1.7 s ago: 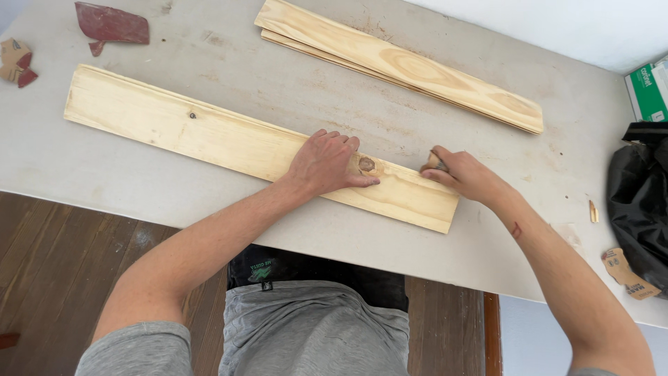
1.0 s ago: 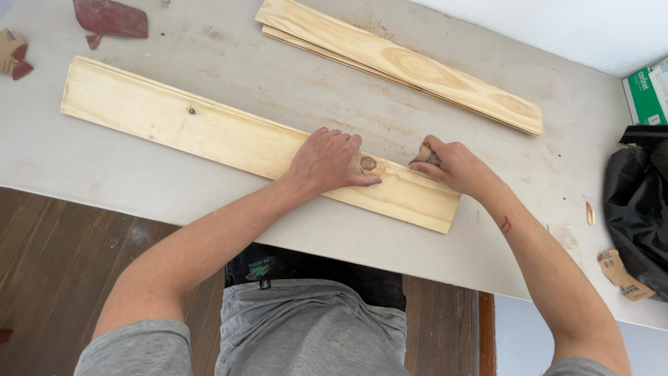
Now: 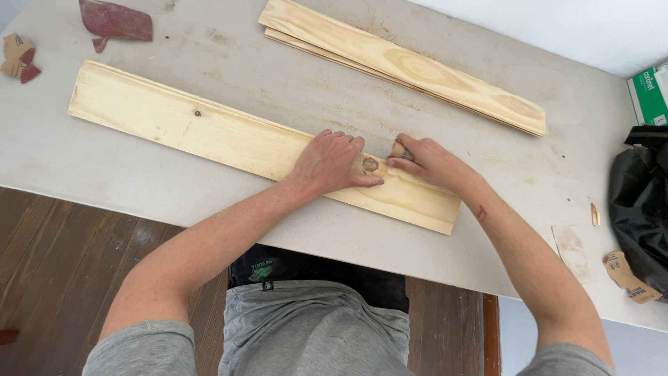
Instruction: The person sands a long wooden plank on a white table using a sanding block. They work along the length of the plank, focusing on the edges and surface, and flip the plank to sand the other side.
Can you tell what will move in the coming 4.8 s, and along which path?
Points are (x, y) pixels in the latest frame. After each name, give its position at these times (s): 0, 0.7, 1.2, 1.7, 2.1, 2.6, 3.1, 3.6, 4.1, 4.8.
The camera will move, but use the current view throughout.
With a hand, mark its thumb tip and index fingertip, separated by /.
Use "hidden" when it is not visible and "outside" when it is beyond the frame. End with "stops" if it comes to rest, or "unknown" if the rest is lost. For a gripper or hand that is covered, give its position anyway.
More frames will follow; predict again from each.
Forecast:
long pine plank with knots: (265, 148) (266, 149) (266, 149) (265, 149) (265, 149) (264, 150) (263, 149) (262, 147) (272, 150) (343, 168)
small brown sanding block: (401, 153) (436, 164) (441, 165) (391, 149) (460, 172) (412, 157) (453, 170) (449, 171) (389, 151) (413, 151)
left hand: (382, 181)/(352, 156) (383, 181)/(352, 157) (381, 179)/(351, 157) (379, 182)/(351, 157) (381, 180)/(351, 158) (379, 179)/(348, 158) (381, 180)/(348, 159) (379, 179)/(347, 158) (375, 176)/(347, 153) (315, 154)/(288, 130)
right hand: (388, 161)/(402, 156) (420, 172)/(430, 165) (426, 177)/(437, 169) (381, 161)/(392, 153) (444, 179)/(453, 177) (398, 167)/(410, 161) (436, 181)/(448, 171) (432, 178)/(445, 173) (375, 159)/(381, 152) (400, 163)/(407, 158)

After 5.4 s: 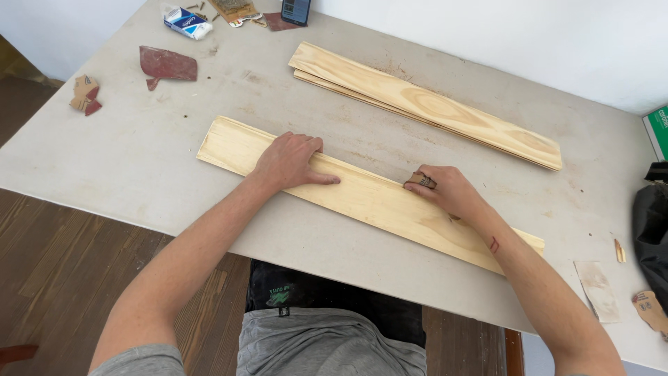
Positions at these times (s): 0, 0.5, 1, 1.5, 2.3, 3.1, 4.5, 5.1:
long pine plank with knots: (365, 196) (363, 196) (363, 199) (365, 198) (364, 200) (412, 225) stops
small brown sanding block: (421, 181) (421, 181) (370, 162) (465, 201) (365, 158) (386, 174) (385, 172) (361, 165)
left hand: (339, 180)/(314, 158) (339, 180)/(314, 159) (340, 182)/(314, 160) (342, 184)/(315, 162) (341, 183)/(314, 159) (381, 202)/(353, 178) (359, 197)/(329, 172) (359, 198)/(332, 171)
right hand: (405, 188)/(414, 184) (404, 186)/(420, 187) (358, 169)/(373, 168) (447, 207)/(457, 210) (352, 169)/(367, 167) (373, 182)/(381, 177) (370, 181)/(384, 176) (351, 173)/(364, 169)

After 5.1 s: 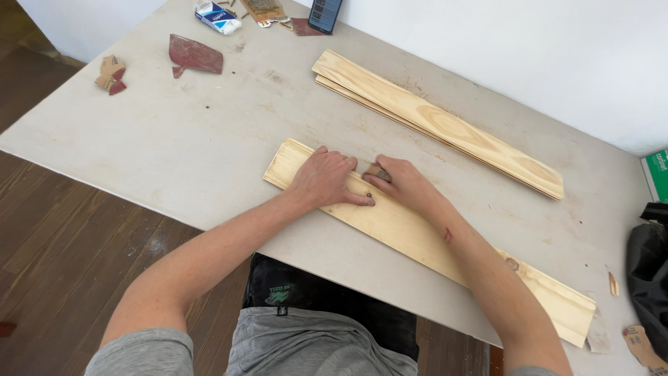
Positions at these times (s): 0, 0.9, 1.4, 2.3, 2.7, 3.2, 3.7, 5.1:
long pine plank with knots: (421, 237) (421, 236) (421, 235) (424, 238) (424, 237) (426, 239) (427, 242) (476, 257)
small brown sanding block: (378, 173) (386, 179) (380, 173) (378, 172) (436, 202) (383, 175) (417, 194) (366, 134)
left hand: (375, 204)/(349, 176) (375, 205)/(349, 177) (375, 206)/(350, 178) (376, 206)/(350, 178) (378, 206)/(350, 180) (378, 206)/(351, 179) (382, 207)/(354, 180) (369, 169)/(350, 158)
right hand: (368, 180)/(381, 177) (373, 184)/(389, 182) (367, 179)/(379, 179) (367, 179)/(380, 179) (419, 209)/(431, 212) (372, 182)/(385, 181) (402, 202)/(420, 200) (356, 142)/(363, 131)

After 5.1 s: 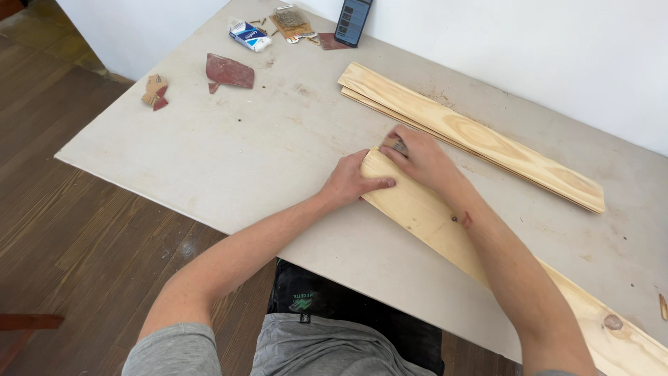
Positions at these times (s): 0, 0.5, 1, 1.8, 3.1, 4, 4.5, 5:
small brown sanding block: (395, 146) (457, 190) (386, 142) (411, 160) (425, 169) (459, 188) (434, 209) (434, 222)
left hand: (398, 182)/(379, 170) (401, 184)/(382, 174) (399, 184)/(379, 173) (398, 181)/(377, 172) (398, 181)/(378, 172) (396, 179)/(376, 171) (379, 166)/(359, 165) (359, 214)/(360, 172)
right hand: (385, 154)/(392, 143) (439, 194)/(447, 186) (375, 150)/(382, 138) (399, 166)/(407, 158) (415, 172)/(420, 167) (443, 195)/(456, 191) (428, 211)/(432, 179) (456, 246)/(439, 225)

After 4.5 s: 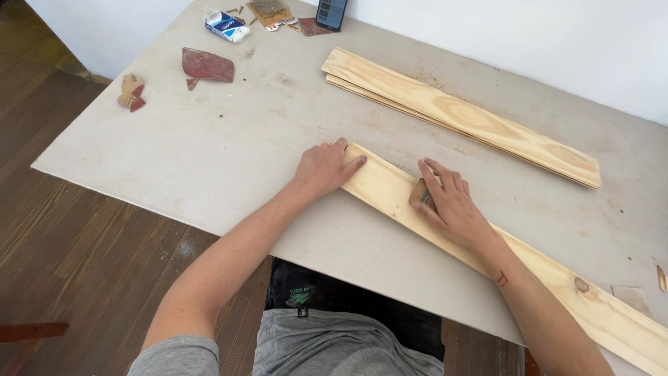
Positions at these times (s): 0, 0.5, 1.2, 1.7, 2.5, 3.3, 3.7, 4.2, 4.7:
long pine plank with knots: (498, 251) (494, 258) (490, 260) (488, 256) stops
small brown sanding block: (423, 195) (424, 208) (407, 220) (389, 220) (366, 197) (339, 185) (356, 193) (357, 191) (348, 178)
left hand: (364, 154)/(345, 154) (346, 205)/(345, 162) (332, 207)/(353, 166) (330, 205)/(348, 166) (334, 203)/(349, 155) stops
right hand: (416, 198)/(419, 164) (447, 231)/(430, 210) (412, 249)/(400, 216) (400, 249)/(379, 225) (374, 225)/(355, 201) (347, 205)/(331, 183) (364, 218)/(346, 196) (361, 215)/(345, 195) (350, 206)/(335, 183)

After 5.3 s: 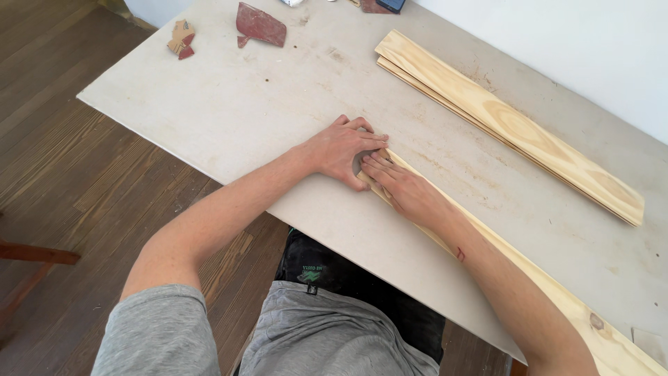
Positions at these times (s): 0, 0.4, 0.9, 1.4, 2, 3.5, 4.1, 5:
small brown sanding block: (376, 162) (380, 164) (376, 169) (391, 154) (380, 160) (393, 152) (391, 150) (380, 166)
right hand: (381, 185)/(364, 168) (384, 187)/(368, 170) (379, 190)/(361, 171) (388, 175)/(372, 155) (379, 184)/(364, 164) (386, 178)/(376, 154) (384, 174)/(374, 156) (384, 183)/(369, 167)

